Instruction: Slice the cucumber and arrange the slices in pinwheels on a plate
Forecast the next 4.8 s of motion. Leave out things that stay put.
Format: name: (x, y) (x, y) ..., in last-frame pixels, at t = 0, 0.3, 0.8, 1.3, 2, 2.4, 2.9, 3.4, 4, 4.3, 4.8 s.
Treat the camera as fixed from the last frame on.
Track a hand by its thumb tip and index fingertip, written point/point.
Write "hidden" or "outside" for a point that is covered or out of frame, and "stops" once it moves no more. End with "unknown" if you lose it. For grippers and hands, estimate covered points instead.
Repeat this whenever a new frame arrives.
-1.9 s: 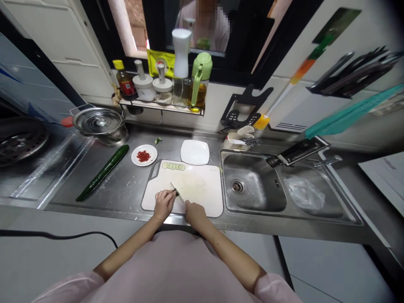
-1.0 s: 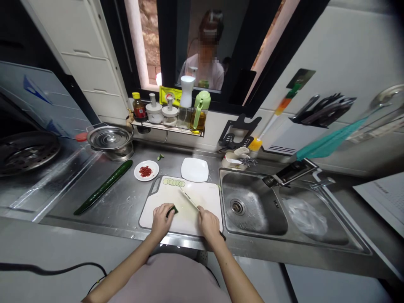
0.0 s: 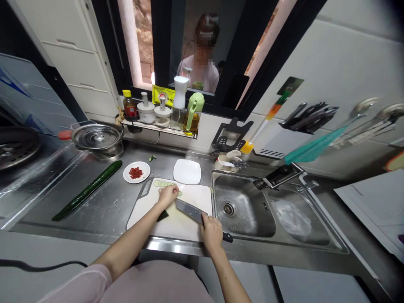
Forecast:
kitchen knife with black handle: (196, 215) (198, 216) (197, 214) (197, 214) (194, 214) (189, 207) (173, 216) (171, 218) (169, 218) (168, 217) (167, 214)
left hand: (177, 191)/(179, 192) (174, 185)/(177, 187) (175, 185)/(177, 183) (175, 184)/(177, 183) (167, 185)/(167, 182) (159, 211)/(162, 209) (162, 215)/(165, 212) stops
right hand: (205, 224)/(202, 213) (207, 227)/(205, 216) (206, 225)/(204, 215) (206, 225)/(204, 215) (203, 224)/(201, 217) (193, 216)/(191, 218) (182, 228)/(181, 229) (180, 231)/(179, 231) (180, 235)/(177, 233) (179, 234)/(176, 233) (177, 231)/(174, 229)

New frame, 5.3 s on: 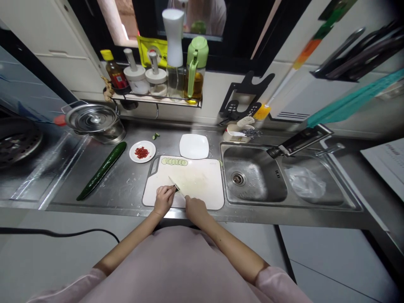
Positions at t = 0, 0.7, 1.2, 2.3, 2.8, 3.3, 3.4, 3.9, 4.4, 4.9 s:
kitchen knife with black handle: (179, 189) (179, 189) (179, 189) (180, 188) (188, 187) (197, 192) (197, 193) (197, 191) stops
thin cucumber slice: hidden hidden hidden hidden (182, 182) (191, 190) (192, 190) (190, 172) (189, 163) (188, 162)
left hand: (174, 191)/(177, 189) (174, 191)/(177, 188) (174, 191)/(177, 189) (174, 190)/(177, 189) (172, 186)/(171, 181) (188, 185)/(189, 183) (188, 187)/(188, 186) (189, 173)/(189, 173) (188, 161)/(188, 162) (188, 160)/(188, 161)
right hand: (189, 203)/(187, 202) (190, 203)/(187, 201) (190, 202)/(188, 200) (190, 199)/(188, 198) (200, 195)/(196, 193) (204, 195)/(199, 188) (205, 196)/(199, 189) (209, 196)/(203, 189) (213, 198)/(208, 193) (211, 197)/(206, 191)

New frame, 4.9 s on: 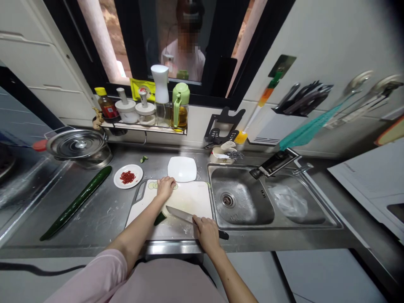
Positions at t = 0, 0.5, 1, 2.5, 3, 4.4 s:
kitchen knife with black handle: (186, 217) (187, 216) (191, 214) (190, 218) (197, 207) (195, 205)
short cucumber piece: (160, 219) (160, 219) (161, 215) hidden (137, 194) (137, 194)
thin cucumber slice: (175, 185) (175, 185) (174, 186) (174, 186) (174, 185) (168, 206)
left hand: (175, 183)/(175, 184) (174, 181)/(175, 184) (167, 211)/(167, 206) (145, 192)/(141, 183) (172, 186)/(172, 183) (167, 205)/(167, 203)
right hand: (198, 223)/(194, 217) (199, 224)/(194, 217) (202, 223)/(198, 217) (201, 227)/(197, 217) (200, 219)/(199, 221) (198, 214)/(198, 215)

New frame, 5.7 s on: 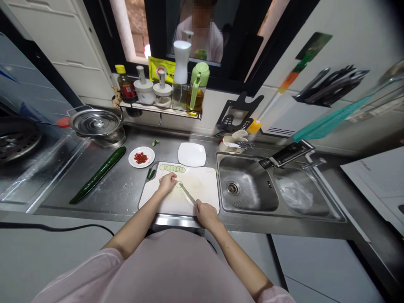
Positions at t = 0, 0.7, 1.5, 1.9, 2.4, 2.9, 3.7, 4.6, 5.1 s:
kitchen knife with black handle: (191, 197) (188, 194) (191, 196) (190, 195) (193, 198) (200, 198) (198, 197) (198, 196) (202, 195)
thin cucumber slice: (179, 184) (179, 184) (179, 184) (179, 184) (179, 184) (180, 185) (163, 174) stops
left hand: (175, 181)/(176, 178) (175, 181)/(176, 178) (175, 181)/(176, 178) (175, 181)/(177, 178) (176, 181)/(177, 178) (176, 182)/(179, 183) (160, 172)/(163, 172) (162, 172)/(164, 170) (181, 171)/(180, 167)

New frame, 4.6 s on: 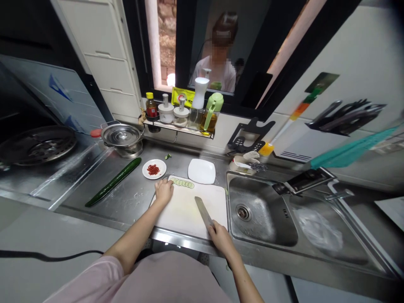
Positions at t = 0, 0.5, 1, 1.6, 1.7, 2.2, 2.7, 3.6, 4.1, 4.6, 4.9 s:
kitchen knife with black handle: (205, 215) (209, 215) (209, 214) (208, 213) (208, 213) (199, 214) (197, 213) (195, 208) stops
thin cucumber slice: (191, 185) (191, 185) (192, 185) (190, 198) (187, 198) stops
left hand: (172, 185)/(173, 184) (189, 186)/(189, 183) (188, 186)/(191, 184) (189, 196)/(187, 194) (185, 196)/(185, 195) (181, 194)/(183, 194) stops
right hand: (210, 225)/(209, 228) (213, 226)/(212, 227) (213, 225)/(212, 226) (213, 225)/(212, 225) (213, 225)/(212, 225) (206, 225)/(205, 226) (206, 225)/(204, 224) (204, 221)/(200, 219) stops

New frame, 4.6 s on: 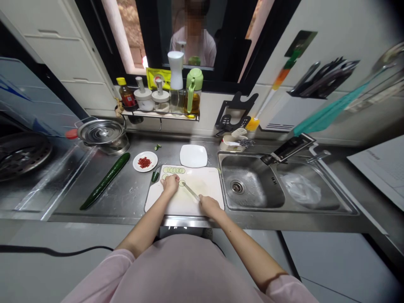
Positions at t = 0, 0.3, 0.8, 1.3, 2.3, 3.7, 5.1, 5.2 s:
kitchen knife with black handle: (193, 193) (191, 191) (193, 193) (198, 193) (201, 190) (200, 189) (198, 192) (197, 194)
thin cucumber slice: (182, 183) (182, 183) (182, 183) (182, 183) (167, 179) stops
thin cucumber slice: (182, 170) (182, 170) (182, 170) (182, 170) (182, 170) (183, 170) (183, 186) (183, 186)
left hand: (176, 180)/(179, 180) (176, 180)/(179, 180) (176, 180)/(179, 180) (180, 181)/(180, 181) (163, 178)/(165, 177) (179, 172)/(180, 169) (180, 184)/(180, 184) (179, 184)/(180, 183)

